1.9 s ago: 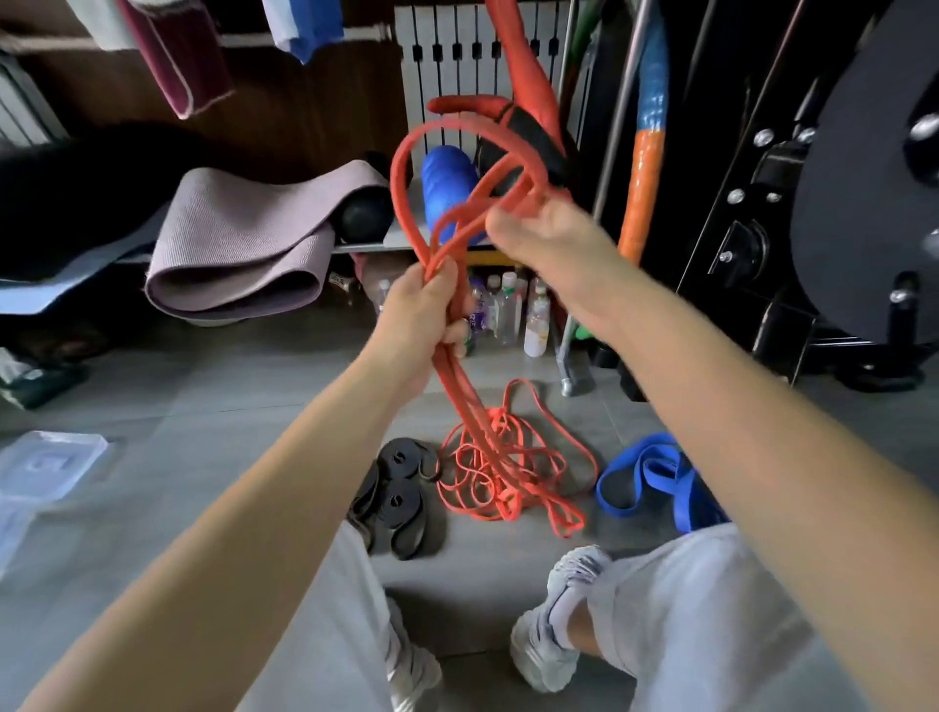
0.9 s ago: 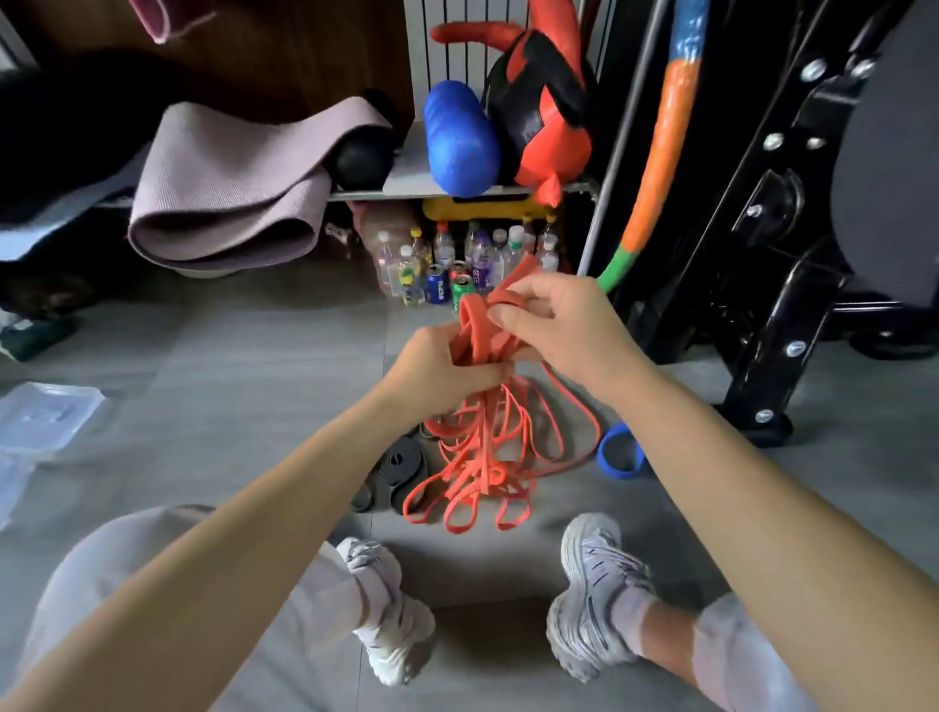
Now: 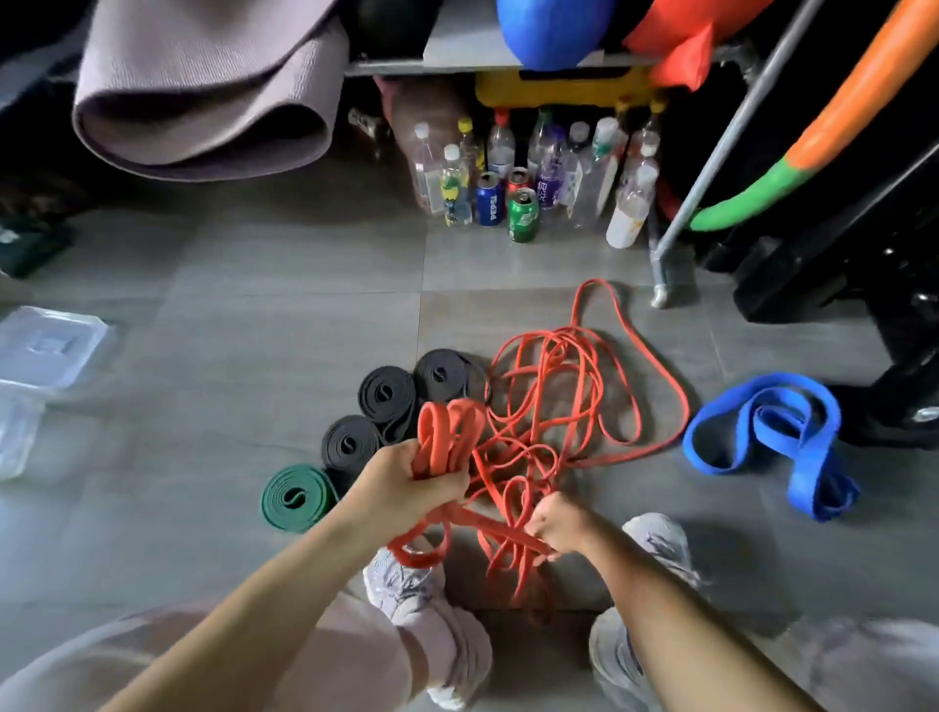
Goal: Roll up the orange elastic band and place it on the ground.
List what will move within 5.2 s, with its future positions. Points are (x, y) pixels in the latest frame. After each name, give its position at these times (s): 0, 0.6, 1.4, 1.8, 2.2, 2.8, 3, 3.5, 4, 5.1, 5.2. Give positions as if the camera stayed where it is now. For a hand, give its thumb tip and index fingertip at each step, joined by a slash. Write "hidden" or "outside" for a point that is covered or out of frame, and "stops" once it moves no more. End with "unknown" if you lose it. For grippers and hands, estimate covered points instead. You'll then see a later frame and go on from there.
wide orange elastic band: (448, 455) (419, 475) (445, 458) (441, 513) (437, 518) (416, 525) (411, 538) (410, 467) (441, 426) (594, 486) (574, 480)
tangled bunch of thin orange elastic bands: (560, 393) (545, 398) (546, 388) (551, 381) (548, 376) (533, 377) (533, 382) (542, 384) (550, 368) (658, 562) (658, 562)
left hand: (467, 480)/(454, 481) (443, 497)/(432, 498) (463, 482)/(450, 489) (443, 538)/(431, 539) (446, 545)/(431, 541) (422, 543)/(388, 552) (410, 544)/(387, 541) (418, 473)/(401, 483) (448, 442)/(438, 445) (637, 412)/(575, 448) (642, 420)/(600, 418)
right hand: (532, 533)/(539, 551) (489, 536)/(506, 541) (543, 406)/(540, 404) (612, 321)/(598, 321) (495, 473)/(505, 494) (487, 433)/(483, 443) (510, 411)/(504, 425) (506, 501)/(503, 479) (577, 345)/(588, 343) (609, 496)/(614, 441) (592, 495)/(591, 408)

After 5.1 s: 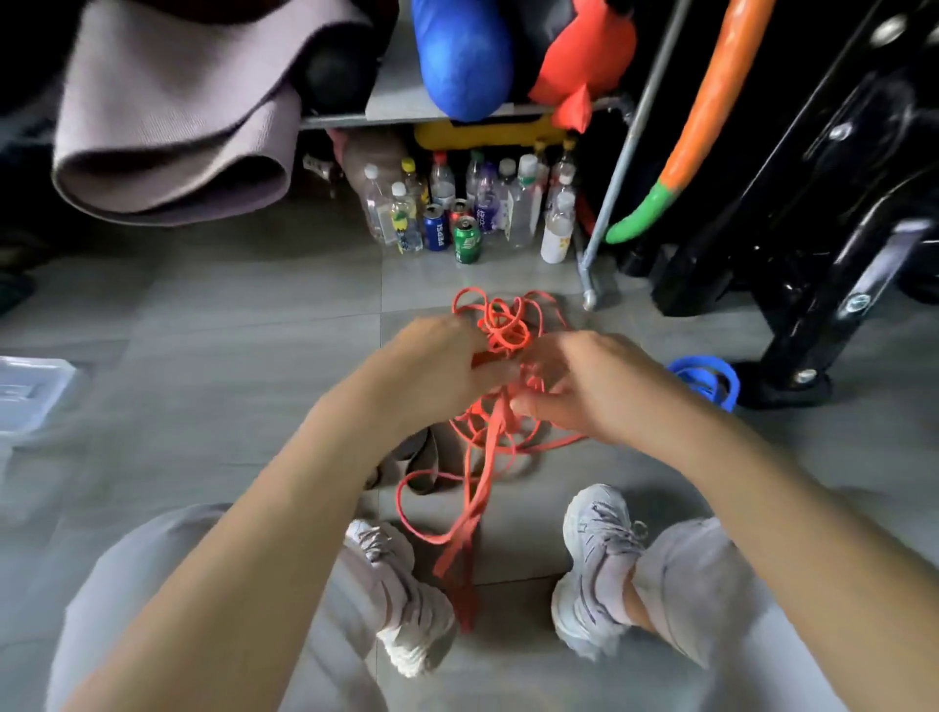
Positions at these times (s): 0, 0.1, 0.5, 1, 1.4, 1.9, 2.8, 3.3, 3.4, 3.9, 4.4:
wide orange elastic band: (496, 404) (481, 400) (502, 374) (513, 319) (539, 323) (552, 368) (507, 358) (499, 361) (494, 397) (495, 356) (510, 390)
left hand: (520, 351)/(479, 377) (520, 352)/(497, 358) (492, 343)/(487, 311) (511, 258)/(513, 251) (488, 322)/(521, 296) (531, 383)/(523, 369) (473, 369)/(483, 337) (485, 380)/(482, 355) (495, 420)/(497, 379) (488, 370)/(495, 340) (509, 400)/(525, 381)
right hand: (502, 404)/(512, 377) (489, 402)/(492, 354) (483, 391)/(477, 368) (497, 361)/(479, 334) (539, 338)/(527, 317) (537, 392)/(535, 353) (494, 392)/(498, 374) (507, 383)/(494, 370) (501, 405)/(495, 402) (499, 393)/(493, 368) (515, 409)/(508, 396)

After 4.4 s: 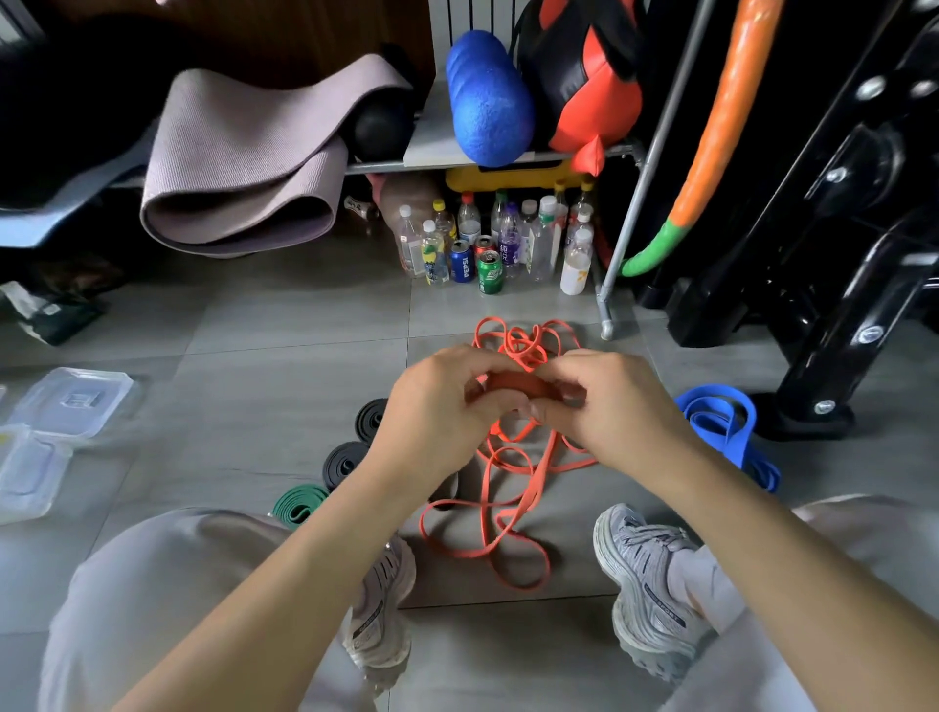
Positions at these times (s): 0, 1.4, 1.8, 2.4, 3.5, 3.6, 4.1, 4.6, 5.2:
wide orange elastic band: (519, 386) (514, 374) (515, 349) (521, 358) (486, 338) (485, 356) (498, 356) (507, 385) (508, 383)
left hand: (518, 395)/(531, 377) (510, 392)/(516, 369) (512, 360)/(512, 341) (506, 369)/(513, 336) (480, 351)/(469, 304) (472, 357)/(471, 293) (474, 359)/(478, 318) (484, 370)/(516, 337) (493, 380)/(522, 339)
right hand: (523, 404)/(517, 393) (524, 390)/(515, 374) (519, 379)/(517, 356) (536, 386)/(535, 357) (503, 364)/(502, 352) (502, 379)/(498, 368) (504, 380)/(502, 356) (509, 394)/(509, 380) (514, 382)/(508, 367)

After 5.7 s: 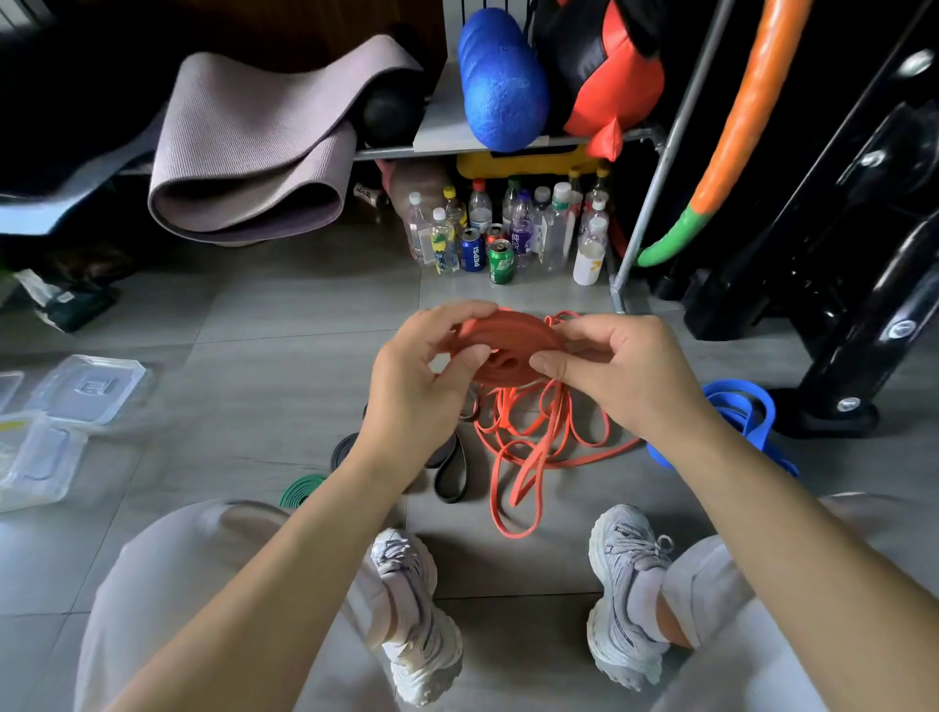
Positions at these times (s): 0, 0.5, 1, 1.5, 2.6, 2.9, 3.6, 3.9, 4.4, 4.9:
wide orange elastic band: (506, 349) (529, 376) (507, 341) (524, 377) (503, 348) (517, 368) (512, 375) (510, 364) (506, 359) (513, 391)
left hand: (482, 346)/(498, 302) (501, 370)/(533, 336) (481, 346)/(480, 312) (499, 371)/(523, 334) (486, 359)/(509, 305) (472, 360)/(523, 325) (506, 391)/(519, 318) (513, 378)/(512, 312) (501, 372)/(505, 300) (503, 382)/(514, 364)
right hand: (527, 361)/(529, 334) (523, 377)/(517, 355) (535, 360)/(534, 336) (518, 384)/(512, 356) (515, 353)/(514, 332) (520, 368)/(516, 339) (527, 373)/(523, 360) (536, 365)/(535, 333) (533, 371)/(526, 347) (528, 394)/(522, 374)

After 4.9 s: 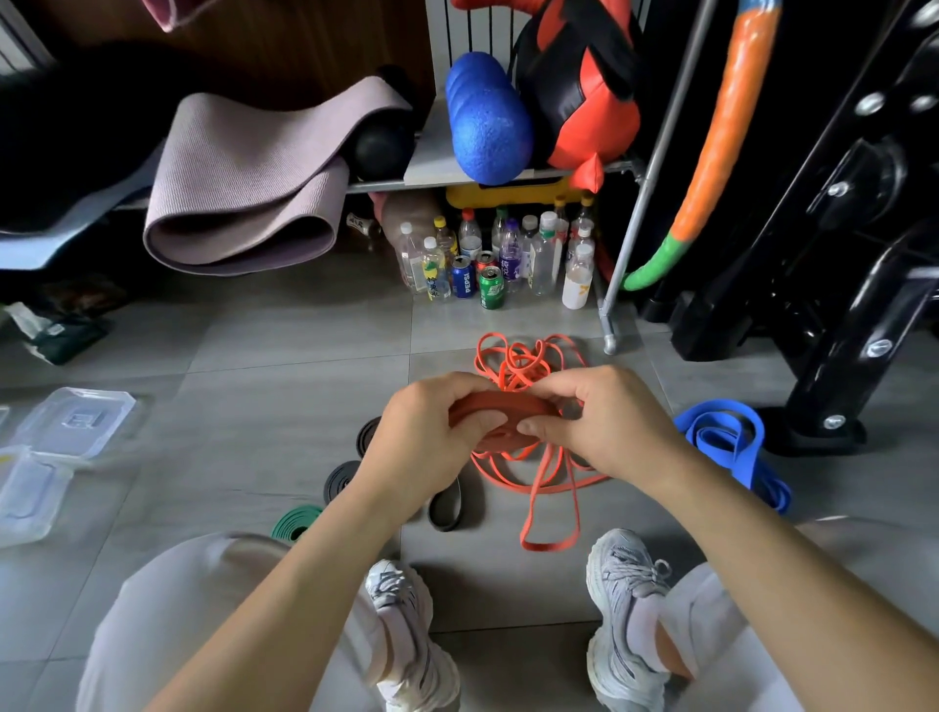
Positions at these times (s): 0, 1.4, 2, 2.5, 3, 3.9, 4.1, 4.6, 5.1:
wide orange elastic band: (503, 420) (493, 376) (497, 389) (511, 413) (514, 404) (506, 415) (506, 417) (507, 419) (491, 382)
left hand: (494, 411)/(504, 394) (473, 366)/(466, 319) (476, 376)/(500, 336) (487, 404)/(518, 350) (487, 388)/(516, 345) (498, 394)/(521, 357) (504, 396)/(525, 361) (511, 398)/(516, 386) (465, 363)/(479, 318)
right hand: (518, 423)/(512, 403) (522, 383)/(521, 364) (522, 394)/(532, 375) (523, 412)/(512, 393) (526, 399)/(530, 374) (524, 408)/(515, 385) (526, 413)/(516, 387) (525, 416)/(515, 393) (533, 394)/(531, 359)

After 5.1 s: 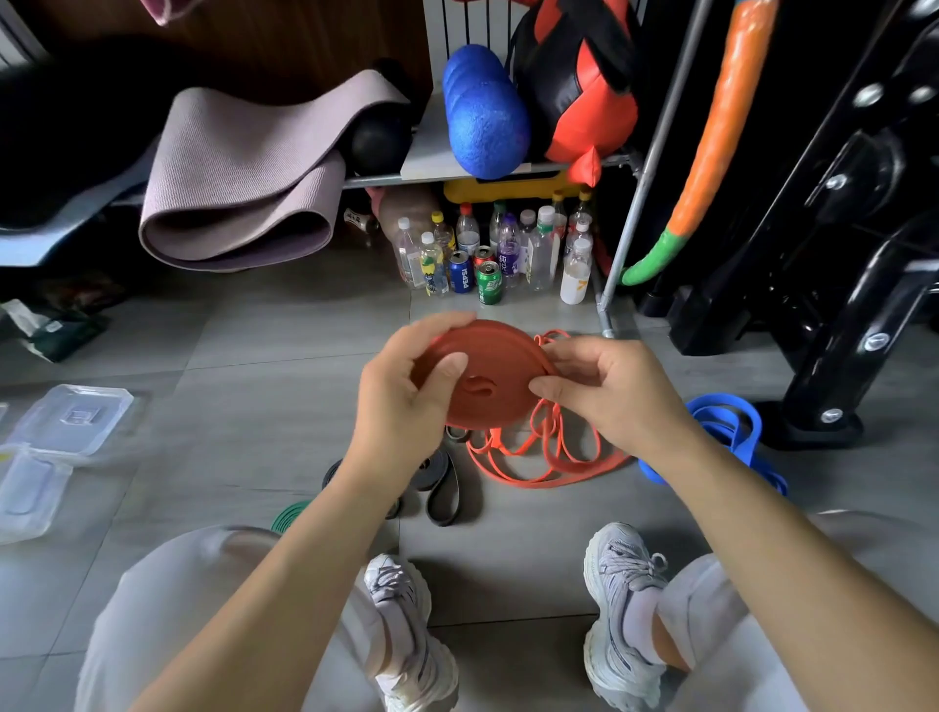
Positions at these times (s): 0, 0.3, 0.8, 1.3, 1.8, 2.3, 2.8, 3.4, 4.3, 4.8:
wide orange elastic band: (486, 376) (488, 364) (517, 407) (531, 415) (493, 350) (500, 345) (522, 339) (534, 350) (549, 443) (507, 528)
left hand: (459, 357)/(473, 312) (456, 347)/(449, 307) (501, 382)/(517, 362) (510, 405)/(549, 370) (454, 339)/(454, 289) (464, 336)/(453, 294) (482, 331)/(477, 288) (505, 343)/(511, 294) (485, 430)/(474, 440) (486, 486)/(487, 483)
right hand: (528, 388)/(525, 353) (528, 362)/(529, 343) (530, 394)/(523, 371) (528, 400)/(521, 381) (559, 346)/(550, 318) (561, 331)/(554, 321) (579, 341)/(578, 329) (545, 341)/(575, 341) (546, 439)/(573, 424) (505, 518)/(517, 496)

